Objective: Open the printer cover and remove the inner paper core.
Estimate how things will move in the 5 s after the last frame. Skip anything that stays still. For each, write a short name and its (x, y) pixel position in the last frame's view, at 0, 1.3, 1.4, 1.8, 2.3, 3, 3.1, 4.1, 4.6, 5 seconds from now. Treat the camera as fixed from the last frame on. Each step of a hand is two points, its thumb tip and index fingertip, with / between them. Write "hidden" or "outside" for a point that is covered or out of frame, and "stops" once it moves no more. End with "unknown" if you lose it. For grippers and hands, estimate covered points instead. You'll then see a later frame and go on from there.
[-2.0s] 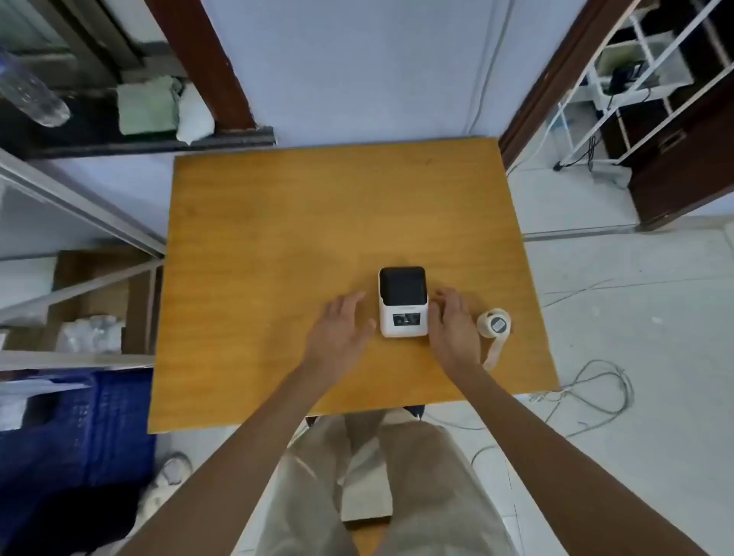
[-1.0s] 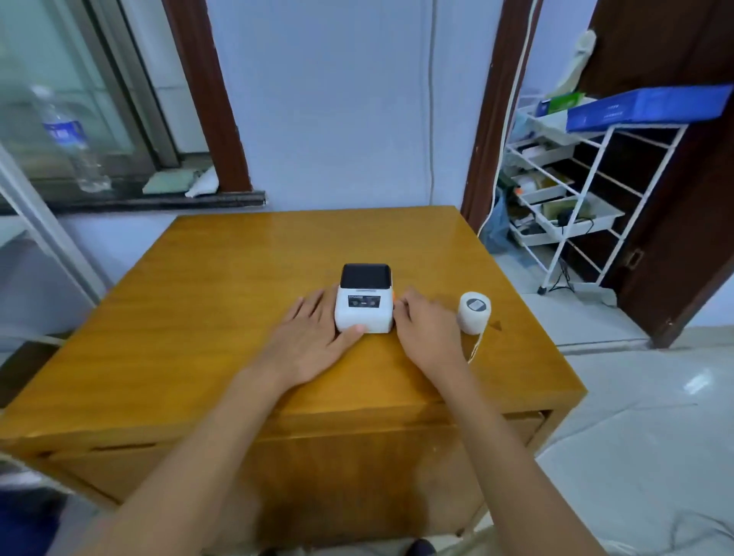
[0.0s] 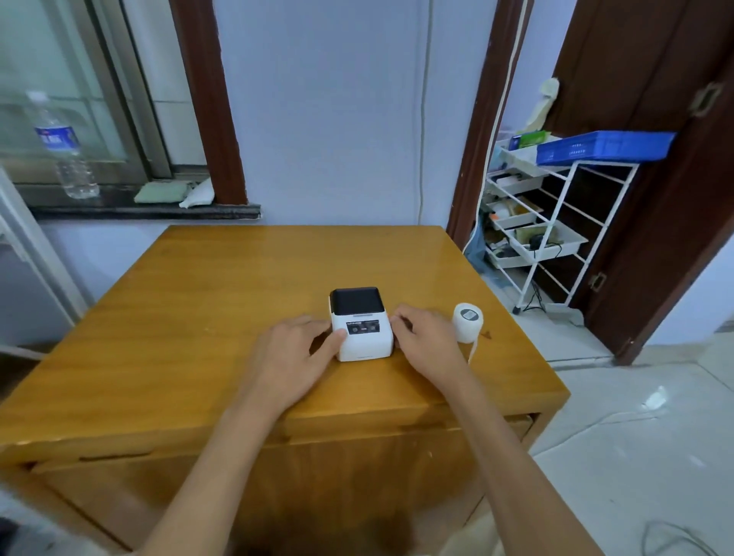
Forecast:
white label printer with black cover: (360, 324) (348, 329) (348, 329) (348, 328) (348, 330) (349, 330) (348, 331) (343, 318) (342, 325) (344, 325)
left hand: (340, 327)/(336, 338) (324, 323)/(318, 303) (324, 322)/(317, 305) (325, 324)/(319, 317) (330, 324)/(322, 316) (327, 324)/(321, 314) (328, 324)/(321, 314) (325, 322)/(314, 307) (314, 323)/(315, 317) (317, 323)/(317, 311)
right hand: (396, 319)/(398, 336) (382, 321)/(370, 305) (382, 321)/(371, 304) (381, 319)/(371, 303) (376, 325)/(375, 287) (373, 331)/(361, 298) (374, 332)/(362, 299) (377, 300)/(374, 318) (370, 307)/(377, 325) (370, 307)/(377, 325)

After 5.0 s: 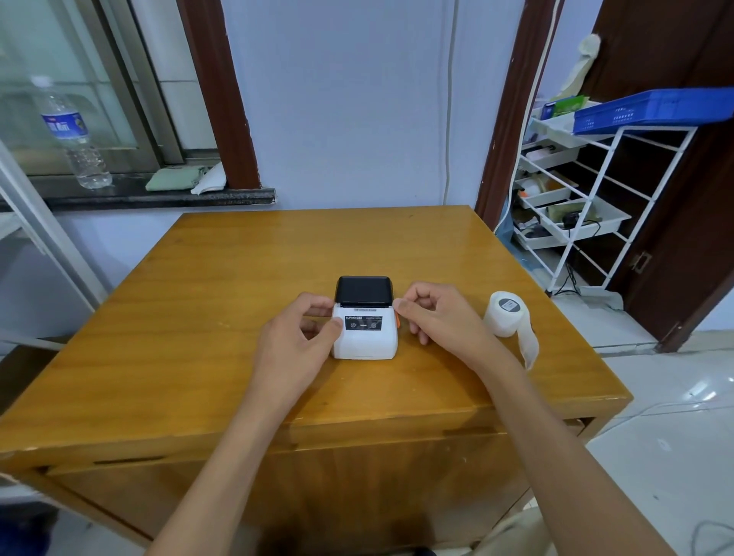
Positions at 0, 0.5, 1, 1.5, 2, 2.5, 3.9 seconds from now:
small white paper core: hidden (368, 304) (368, 304) (368, 304) (368, 304) (368, 304) (370, 283)
left hand: (336, 317)/(336, 304) (338, 317)/(339, 299) (353, 315)/(349, 303) (353, 319)/(349, 272) (361, 309)/(345, 258) (355, 304)/(353, 292) (358, 304)/(348, 294)
right hand: (395, 299)/(403, 318) (398, 275)/(409, 320) (391, 248)/(415, 307) (384, 253)/(414, 304) (394, 256)/(416, 311) (384, 288)/(405, 312) (374, 286)/(379, 274)

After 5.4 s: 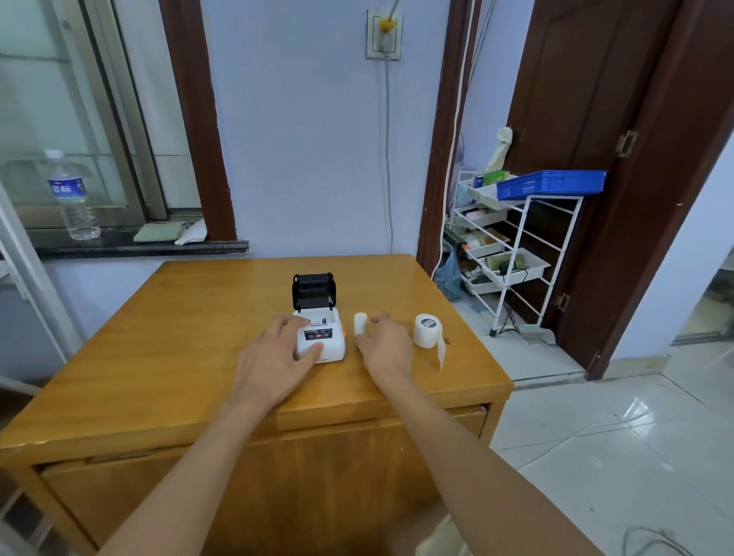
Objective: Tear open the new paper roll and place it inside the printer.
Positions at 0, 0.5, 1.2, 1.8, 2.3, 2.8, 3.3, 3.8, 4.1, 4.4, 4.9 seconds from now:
white label paper roll: (427, 330) (427, 330) (381, 366) (310, 390) (315, 389) (325, 388) (339, 411) (337, 437) (334, 442) (324, 429) (326, 425)
left hand: (315, 341)/(305, 323) (315, 337)/(305, 322) (341, 335)/(341, 342) (314, 384)/(318, 388) (317, 376)/(321, 383) (324, 381)/(342, 389) (334, 405)/(351, 403) (338, 434)/(350, 430) (329, 432)/(343, 433) (315, 413)/(334, 419) (317, 413)/(329, 420)
right hand: (363, 330)/(374, 318) (406, 319)/(438, 292) (367, 381)/(377, 363) (351, 401)/(362, 406) (352, 433)/(369, 446) (357, 404)/(351, 386) (342, 430)/(334, 395) (331, 461)/(320, 425) (322, 468)/(315, 422) (311, 480)/(326, 411) (325, 441)/(328, 405)

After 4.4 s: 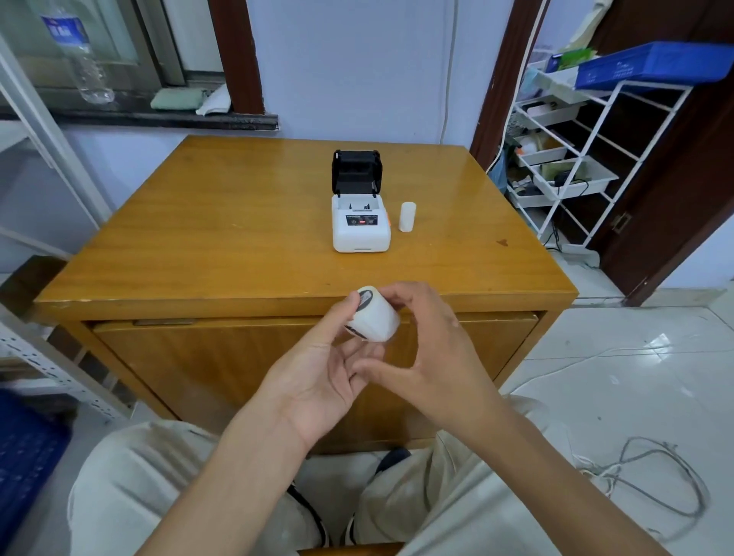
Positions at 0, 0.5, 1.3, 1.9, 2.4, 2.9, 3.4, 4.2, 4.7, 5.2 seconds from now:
white label paper roll: (373, 315) (374, 311) (379, 191) (365, 184) (360, 201) stops
left hand: (364, 297)/(380, 308) (366, 297)/(377, 308) (340, 204)/(354, 198) (333, 209)/(344, 211) (334, 206)/(343, 210) (334, 205)/(343, 207) (333, 205)/(347, 202) (334, 204)/(346, 208) (334, 201)/(354, 183) (333, 202)/(351, 184)
right hand: (357, 363)/(376, 297) (372, 327)/(377, 291) (383, 200)/(372, 187) (369, 192)/(362, 178) (362, 200)/(352, 187) (359, 197)/(356, 186) (366, 188)/(362, 196) (390, 235)/(373, 203) (396, 228)/(359, 191) (379, 234)/(359, 191)

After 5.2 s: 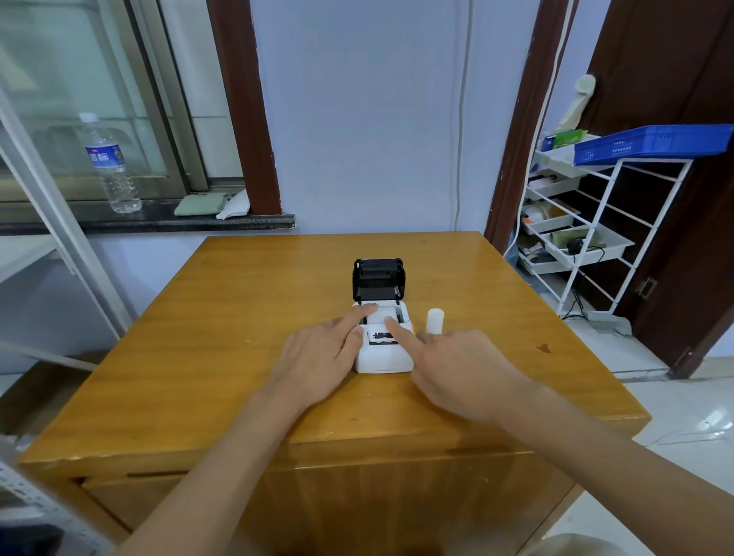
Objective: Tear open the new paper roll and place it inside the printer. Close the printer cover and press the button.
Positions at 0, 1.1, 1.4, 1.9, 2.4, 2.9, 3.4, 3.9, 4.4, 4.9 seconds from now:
left hand: (355, 321)/(374, 298) (363, 330)/(375, 326) (362, 330)/(376, 322) (362, 331)/(376, 322) (362, 332)/(376, 323) (361, 332)/(378, 323) (362, 334)/(359, 321) (373, 331)/(343, 285) (371, 331)/(344, 288) (363, 328)/(346, 302)
right hand: (408, 355)/(383, 309) (381, 279)/(380, 267) (380, 288)/(379, 277) (380, 291)/(381, 278) (384, 297)/(382, 296) (386, 311)/(383, 312) (379, 310)/(390, 306) (376, 313)/(397, 307) stops

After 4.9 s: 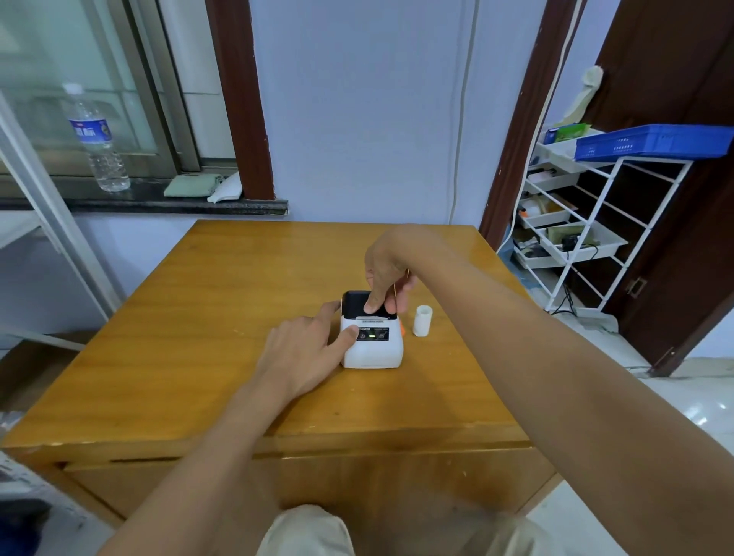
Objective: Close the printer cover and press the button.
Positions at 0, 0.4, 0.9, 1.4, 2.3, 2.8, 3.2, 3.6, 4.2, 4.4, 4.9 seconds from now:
left hand: (351, 324)/(336, 295) (354, 324)/(336, 285) (355, 331)/(344, 280) (359, 325)/(341, 286) (360, 324)/(341, 286) (365, 328)/(339, 286) (366, 331)/(339, 287) (368, 333)/(340, 286) (362, 331)/(342, 291) (362, 331)/(340, 292) (364, 335)/(344, 297)
right hand: (362, 312)/(382, 304) (371, 293)/(391, 301) (385, 320)/(389, 294) (386, 326)/(387, 294) (387, 324)/(393, 294) (387, 323)/(392, 294) (386, 325)/(390, 296) (387, 325)/(391, 297) (385, 323)/(391, 298) (387, 323)/(393, 299) (388, 324)/(395, 306)

